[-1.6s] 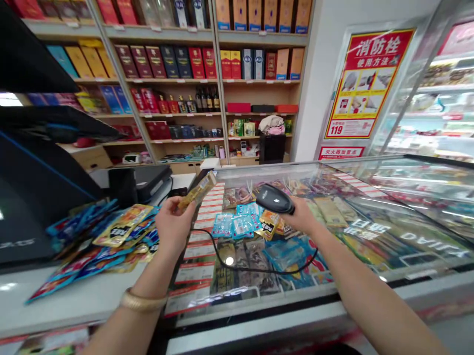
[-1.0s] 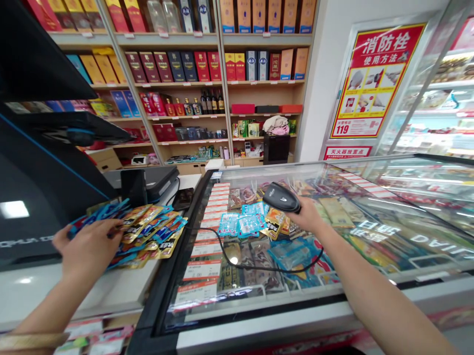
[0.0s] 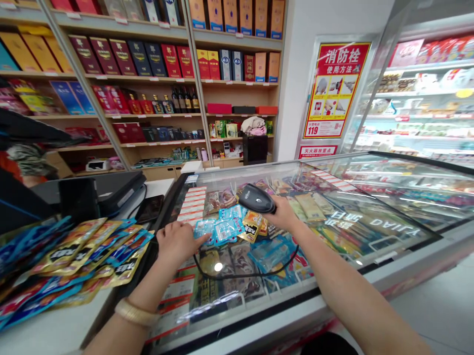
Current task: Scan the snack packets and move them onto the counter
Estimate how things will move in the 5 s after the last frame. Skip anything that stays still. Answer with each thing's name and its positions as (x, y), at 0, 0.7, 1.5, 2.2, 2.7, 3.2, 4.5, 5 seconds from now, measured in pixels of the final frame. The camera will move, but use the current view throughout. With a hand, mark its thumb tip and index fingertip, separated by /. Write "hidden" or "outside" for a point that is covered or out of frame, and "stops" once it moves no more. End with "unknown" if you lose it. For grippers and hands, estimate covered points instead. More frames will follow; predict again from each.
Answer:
black barcode scanner: (256, 199) (253, 205) (245, 218) (246, 217) (252, 209) (254, 207) (255, 203) (251, 206)
light blue snack packet: (204, 231) (193, 217) (190, 219) (189, 220) (46, 233) (15, 247) hidden hidden
light blue snack packet: (225, 231) (225, 231) (225, 231) (225, 231) (225, 231) (225, 231) (222, 234) (197, 217)
left hand: (209, 233)/(193, 234) (190, 220)/(186, 215) (187, 216)/(177, 212) (187, 217)/(178, 213) (101, 229)/(98, 228) (65, 241)/(74, 246) (220, 248)/(214, 227) (183, 208)/(191, 206)
right hand: (262, 213)/(259, 207) (257, 218)/(255, 213) (254, 228)/(253, 224) (253, 228)/(250, 221) (257, 221)/(254, 216) (260, 219)/(256, 214) (260, 215)/(259, 211) (257, 219)/(255, 214)

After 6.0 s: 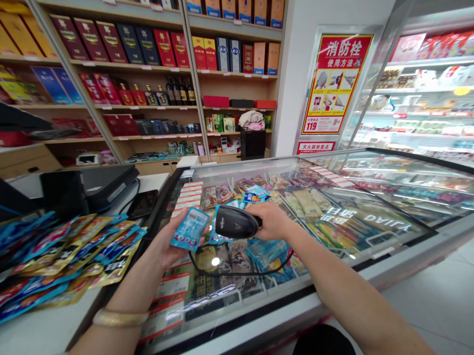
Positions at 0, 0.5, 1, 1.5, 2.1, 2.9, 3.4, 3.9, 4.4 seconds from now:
black barcode scanner: (237, 223) (240, 218) (248, 207) (250, 204) (249, 202) (247, 208) (240, 218) stops
light blue snack packet: (190, 229) (189, 227) (74, 208) (69, 218) hidden hidden hidden hidden hidden
light blue snack packet: (217, 235) (217, 235) (217, 235) (217, 235) (217, 235) (204, 214) (200, 211) stops
left hand: (190, 211)/(200, 214) (187, 208)/(198, 212) (99, 209)/(70, 197) (90, 211)/(63, 206) (220, 231)/(208, 232) (209, 223)/(198, 231) (209, 221)/(202, 223) (209, 221)/(203, 221) (205, 220)/(199, 223)
right hand: (248, 231)/(242, 225) (249, 227)/(245, 220) (253, 219)/(251, 213) (256, 215)/(253, 209) (254, 214)/(253, 208) (250, 220)/(248, 212) (248, 228)/(246, 222) (249, 228)/(248, 222) (249, 225)/(246, 218)

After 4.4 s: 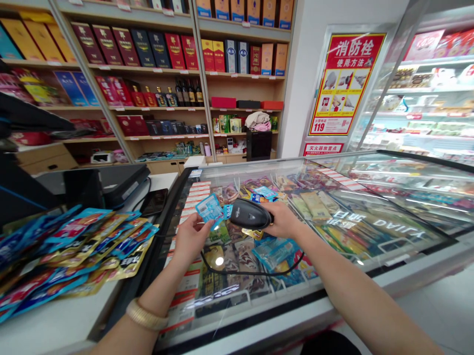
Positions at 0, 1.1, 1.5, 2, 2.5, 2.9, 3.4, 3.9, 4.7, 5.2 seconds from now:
black barcode scanner: (250, 215) (259, 203) (263, 194) (261, 197) (257, 202) (250, 213) (250, 213) (247, 215) stops
light blue snack packet: (227, 211) (227, 211) (227, 211) (240, 210) (221, 214) (220, 215) (219, 216) (212, 213) stops
left hand: (215, 219)/(208, 222) (90, 215)/(88, 207) (215, 212)/(215, 200) (226, 220)/(228, 203) (215, 219)/(211, 212) (215, 219)/(211, 215) (214, 219)/(211, 218) (212, 214)/(205, 211) (211, 213)/(203, 212) (209, 212)/(201, 212)
right hand: (258, 226)/(255, 219) (263, 214)/(260, 208) (266, 208)/(267, 205) (265, 210)/(264, 204) (263, 214)/(261, 207) (258, 224)/(256, 217) (258, 224)/(255, 217) (256, 227)/(251, 220) (255, 229)/(249, 221) (253, 232)/(249, 224)

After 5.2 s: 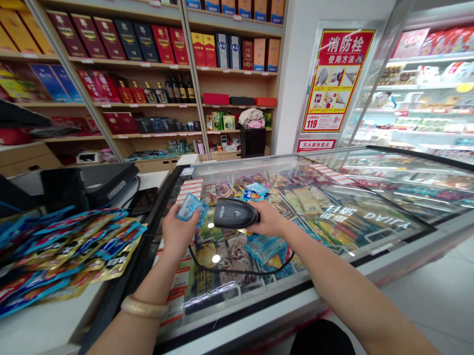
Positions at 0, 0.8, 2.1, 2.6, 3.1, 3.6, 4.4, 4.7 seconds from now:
black barcode scanner: (236, 214) (248, 198) (251, 190) (250, 193) (243, 204) stops
gold snack packet: (247, 224) (247, 224) (252, 216) (205, 207) (203, 202) stops
right hand: (243, 228)/(239, 220) (250, 213)/(247, 206) (255, 204)/(255, 200) (254, 207)/(253, 202) (251, 217)/(246, 211) stops

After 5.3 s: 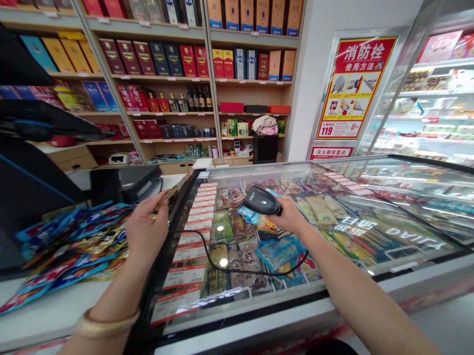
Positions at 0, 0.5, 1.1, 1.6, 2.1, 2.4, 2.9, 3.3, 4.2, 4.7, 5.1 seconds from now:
black barcode scanner: (262, 201) (263, 200) (266, 194) (265, 194) (264, 196) (264, 197) (262, 201) (254, 216) (253, 217) (255, 213) (259, 208)
light blue snack packet: (246, 212) (246, 212) (246, 212) (249, 208) (239, 212) (230, 220) (212, 211) (210, 211) (211, 215) (205, 210) (141, 185)
left hand: (166, 201)/(168, 192) (87, 221)/(91, 210) (184, 212)/(181, 195) (250, 212)/(244, 204) (235, 218)/(236, 213) (226, 226)/(226, 225) (216, 213)/(207, 211) (212, 214)/(207, 207) (213, 218)/(210, 211) (207, 214)/(205, 207) (136, 190)/(140, 188)
right hand: (266, 215)/(262, 208) (267, 214)/(264, 208) (270, 208)/(270, 205) (269, 207)/(269, 202) (269, 209)/(268, 204) (269, 210)/(267, 205) (266, 214)/(264, 209) (262, 227)/(260, 220) (261, 228)/(259, 222) (261, 225)/(260, 218) (266, 219)/(262, 213)

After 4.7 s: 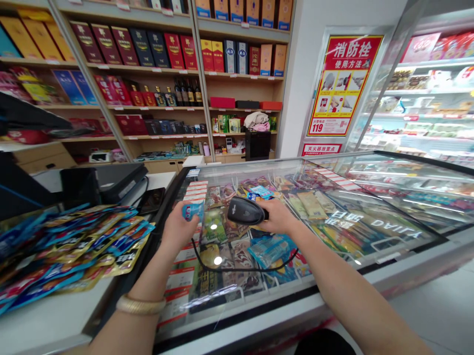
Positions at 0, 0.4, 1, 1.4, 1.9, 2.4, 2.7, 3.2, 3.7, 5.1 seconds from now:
black barcode scanner: (247, 212) (250, 207) (254, 202) (260, 193) (259, 192) (258, 193) (259, 194) (259, 194) (256, 197) (244, 215)
light blue snack packet: (193, 211) (119, 186) (82, 202) stops
gold and orange snack packet: (261, 221) (261, 221) (261, 221) (261, 221) (265, 218) (253, 220) (250, 224) (238, 218) (204, 204) (203, 204)
light blue snack packet: (245, 216) (245, 216) (245, 216) (245, 216) (248, 203) (232, 217) (226, 221) (229, 225) (231, 229) (231, 229)
left hand: (195, 215)/(194, 207) (113, 192)/(119, 189) (68, 195)/(58, 194) (202, 209)/(199, 197) (256, 218)/(254, 210) (255, 236)/(250, 228) (241, 242)/(244, 225) (230, 229)/(230, 219) (200, 199)/(210, 202) (195, 200)/(211, 196)
right hand: (253, 223)/(251, 216) (257, 218)/(253, 212) (259, 213)/(256, 208) (264, 205)/(264, 201) (262, 205)/(263, 200) (264, 206)/(262, 201) (263, 207)/(263, 203) (265, 207)/(263, 201) (260, 210)/(259, 204) (253, 227)/(250, 221)

